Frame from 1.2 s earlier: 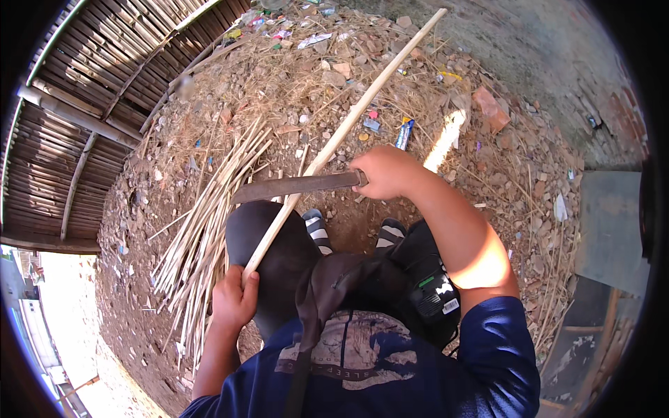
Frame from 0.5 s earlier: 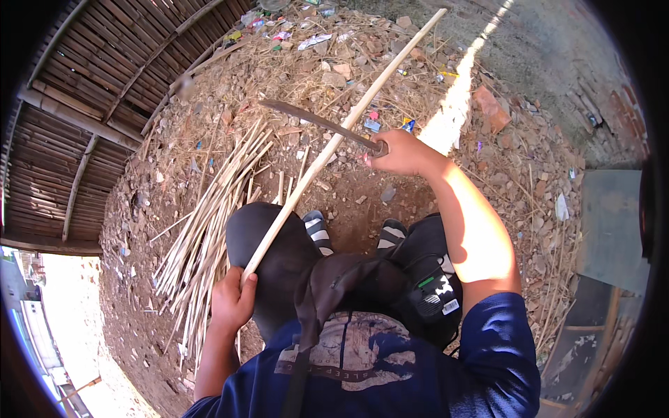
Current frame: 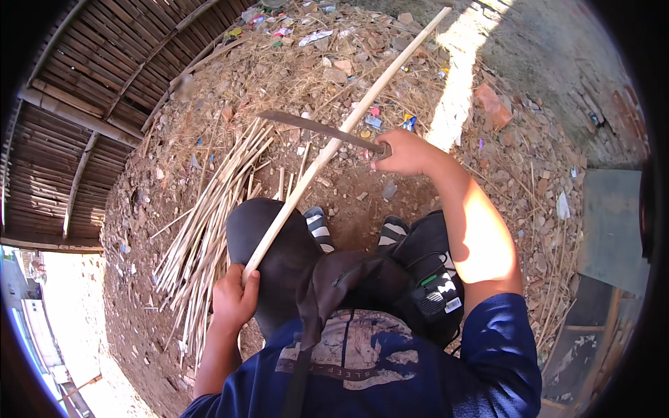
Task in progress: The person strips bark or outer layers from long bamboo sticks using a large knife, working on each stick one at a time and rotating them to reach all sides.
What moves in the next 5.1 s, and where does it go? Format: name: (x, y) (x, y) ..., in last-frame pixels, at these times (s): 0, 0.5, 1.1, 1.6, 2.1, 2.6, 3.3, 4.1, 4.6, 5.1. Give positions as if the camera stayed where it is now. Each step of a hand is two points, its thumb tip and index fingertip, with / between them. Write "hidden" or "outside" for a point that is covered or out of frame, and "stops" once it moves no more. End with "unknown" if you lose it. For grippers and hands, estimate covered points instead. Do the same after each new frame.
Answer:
large knife: (326, 130) (312, 154) (303, 162) (328, 117) (315, 138) (302, 188) (339, 125) (350, 106) (350, 107) (382, 77)
left hand: (254, 273)/(246, 277) (253, 274)/(245, 277) (253, 272)/(245, 276) (254, 274)/(246, 277) (254, 273)/(246, 277) (256, 275)/(246, 278) (258, 274)/(246, 277) (258, 274)/(246, 276) (254, 273)/(246, 276) (240, 281)/(231, 281)
right hand: (374, 169)/(378, 149) (365, 180)/(364, 163) (359, 195)/(356, 177) (368, 173)/(371, 158) (365, 178)/(367, 161) (362, 196)/(358, 176) (379, 169)/(383, 149) (377, 162)/(383, 150) (384, 159)/(389, 149) (401, 141)/(410, 137)

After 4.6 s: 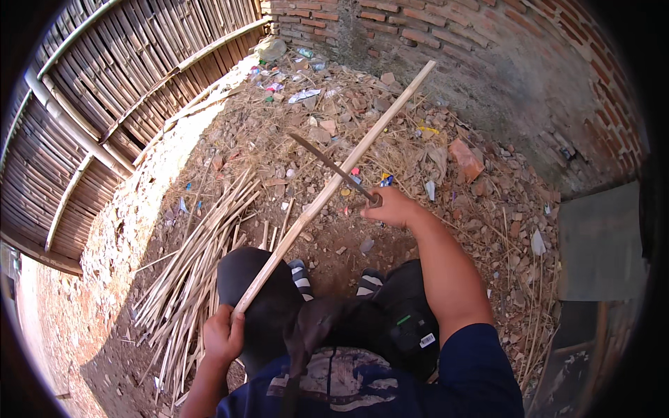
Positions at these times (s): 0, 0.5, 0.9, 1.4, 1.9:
long bamboo stick: (332, 186) (329, 202) (322, 192) (332, 211) (332, 207)
large knife: (336, 168) (365, 141) (308, 211) (327, 186) (348, 162)
left hand: (242, 314)/(234, 316) (228, 320)/(219, 319) (227, 329)/(222, 331) stops
right hand: (364, 216)/(369, 207) (379, 200)/(387, 196) (358, 235)/(359, 219) (364, 228)/(367, 216) (372, 217)/(377, 206)

